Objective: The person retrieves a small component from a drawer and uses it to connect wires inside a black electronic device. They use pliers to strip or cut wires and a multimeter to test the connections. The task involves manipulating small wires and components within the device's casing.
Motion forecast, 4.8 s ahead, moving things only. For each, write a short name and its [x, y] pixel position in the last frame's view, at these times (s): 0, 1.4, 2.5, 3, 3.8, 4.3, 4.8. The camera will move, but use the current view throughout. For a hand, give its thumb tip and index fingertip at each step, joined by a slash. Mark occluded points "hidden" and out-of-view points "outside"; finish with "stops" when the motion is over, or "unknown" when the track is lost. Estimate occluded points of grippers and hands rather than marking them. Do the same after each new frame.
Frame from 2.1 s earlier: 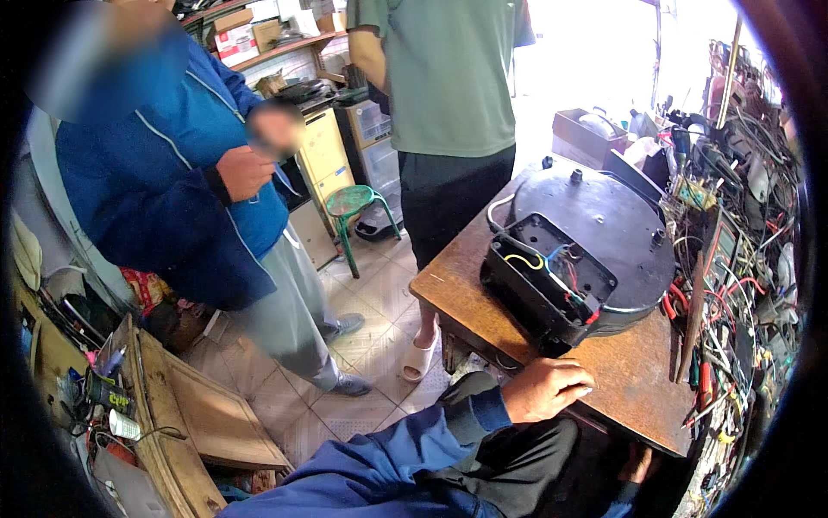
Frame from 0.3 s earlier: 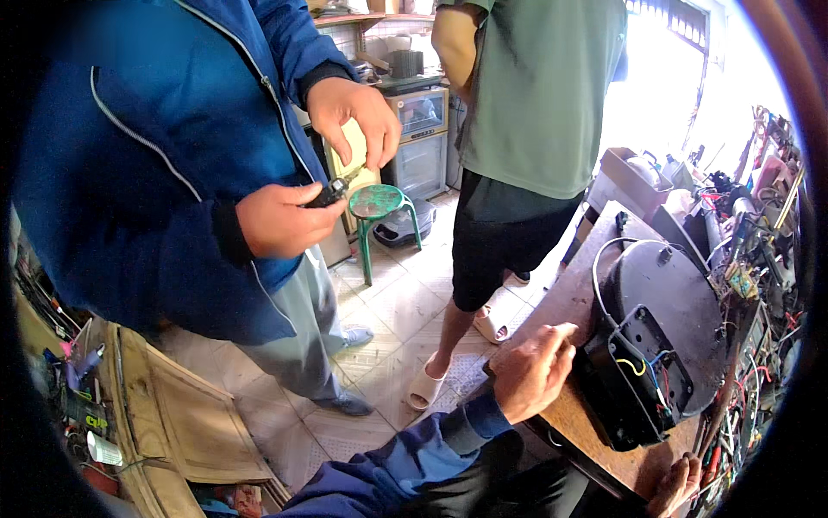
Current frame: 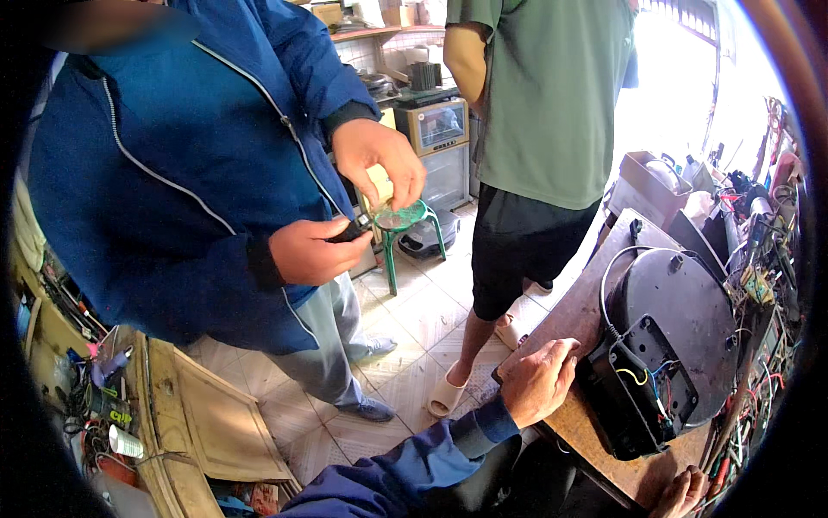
bunch of thin colored wires: [657, 373] [657, 373] [660, 390] [648, 373] [655, 378] [657, 391] [659, 386]
left hand: [571, 358]/[572, 340] [539, 337]/[542, 328] [660, 361]/[658, 349] [657, 366]/[662, 357] [661, 355]/[660, 345] [659, 358]/[654, 345] [665, 355]/[658, 343]
right hand: [692, 466]/[700, 459] [665, 481]/[671, 473] [676, 368]/[677, 356] [680, 371]/[680, 363] [679, 359]/[680, 357] stops

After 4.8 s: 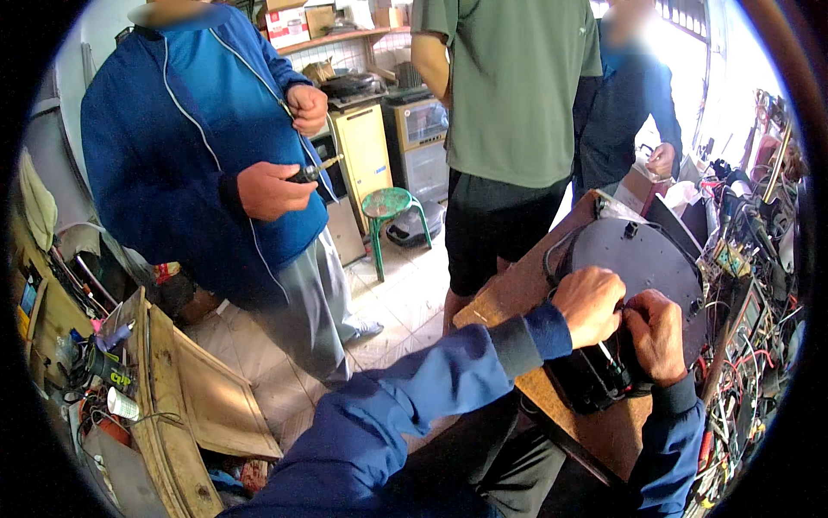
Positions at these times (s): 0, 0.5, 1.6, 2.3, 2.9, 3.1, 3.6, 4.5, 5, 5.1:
bunch of thin colored wires: [613, 342] [612, 343] [597, 332] [600, 334] [614, 351] [610, 350] [615, 347] [605, 336] stops

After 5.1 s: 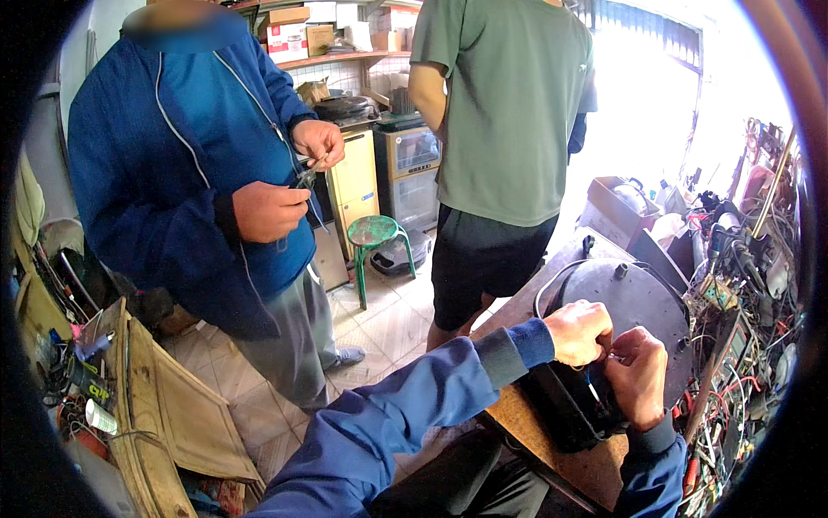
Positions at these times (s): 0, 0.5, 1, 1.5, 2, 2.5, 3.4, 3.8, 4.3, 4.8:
small white wire connector cap: hidden hidden hidden [601, 353] [604, 356] [599, 355] [601, 353] [584, 337] [610, 353] [608, 355]
bunch of thin colored wires: [591, 376] [595, 381] [593, 378] [588, 370] [594, 373] [587, 371] [588, 369] [570, 353] [599, 373] [598, 376]
left hand: [595, 350]/[599, 345] [595, 352]/[595, 344] [594, 354]/[593, 347] [584, 352]/[580, 346] [587, 354]/[584, 348] [584, 355]/[591, 346] [593, 356]/[592, 349] [579, 339]/[575, 335] [599, 358]/[594, 348] [602, 357]/[596, 351]

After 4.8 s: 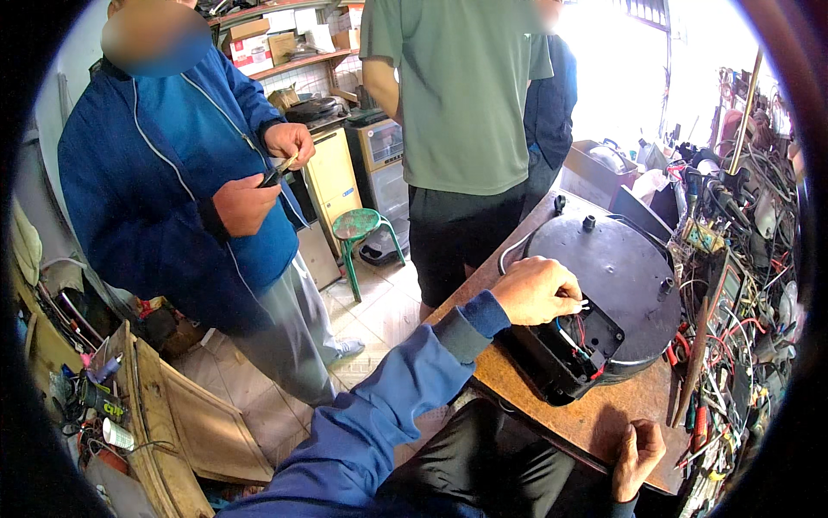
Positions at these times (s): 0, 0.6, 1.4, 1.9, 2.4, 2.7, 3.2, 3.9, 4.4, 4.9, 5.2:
small white wire connector cap: [583, 303] [584, 303] [589, 302] [586, 303] [566, 295] [589, 304] [583, 300] stops
bunch of thin colored wires: [577, 325] [578, 326] [582, 326] [578, 327] [558, 316] [581, 328] [577, 325] [581, 325] [573, 325] stops
right hand: [632, 425]/[631, 427] [636, 426]/[629, 423] [594, 414]/[618, 381] [438, 384]/[424, 292] unknown

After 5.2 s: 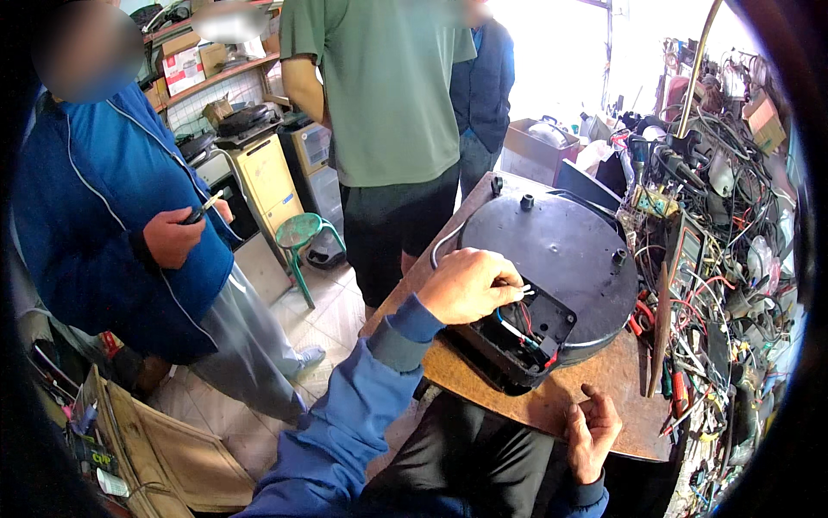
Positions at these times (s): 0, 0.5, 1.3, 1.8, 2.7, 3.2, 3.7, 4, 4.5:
small white wire connector cap: [527, 287] [527, 290] [504, 278] [482, 268] [508, 281] [481, 271] hidden hidden hidden
bunch of thin colored wires: [519, 312] [521, 316] [494, 298] [474, 286] [498, 302] [474, 292] hidden hidden hidden
left hand: [520, 294]/[517, 287] [513, 294]/[508, 286] [496, 281]/[489, 279] [486, 279]/[482, 276] [507, 279]/[500, 277] [467, 273]/[467, 267] [463, 302]/[463, 294] [474, 305]/[468, 302] [472, 306]/[460, 306]
right hand: [574, 408]/[583, 392] [570, 413]/[579, 393] [580, 427]/[589, 414] [642, 467]/[656, 461] unknown

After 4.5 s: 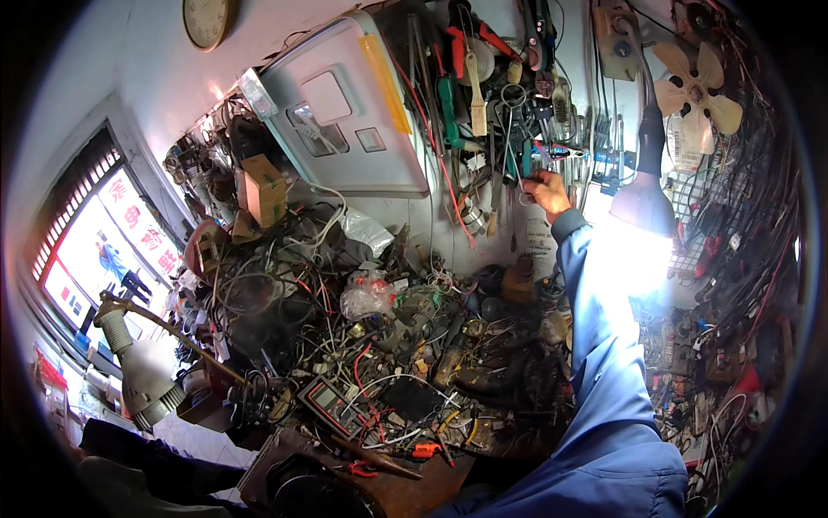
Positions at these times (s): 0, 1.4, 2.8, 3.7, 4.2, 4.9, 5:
black crimping pliers with teal handles: [519, 145] [507, 343] outside outside stops
right hand: [520, 183]/[520, 180] [524, 348]/[522, 337] outside outside stops

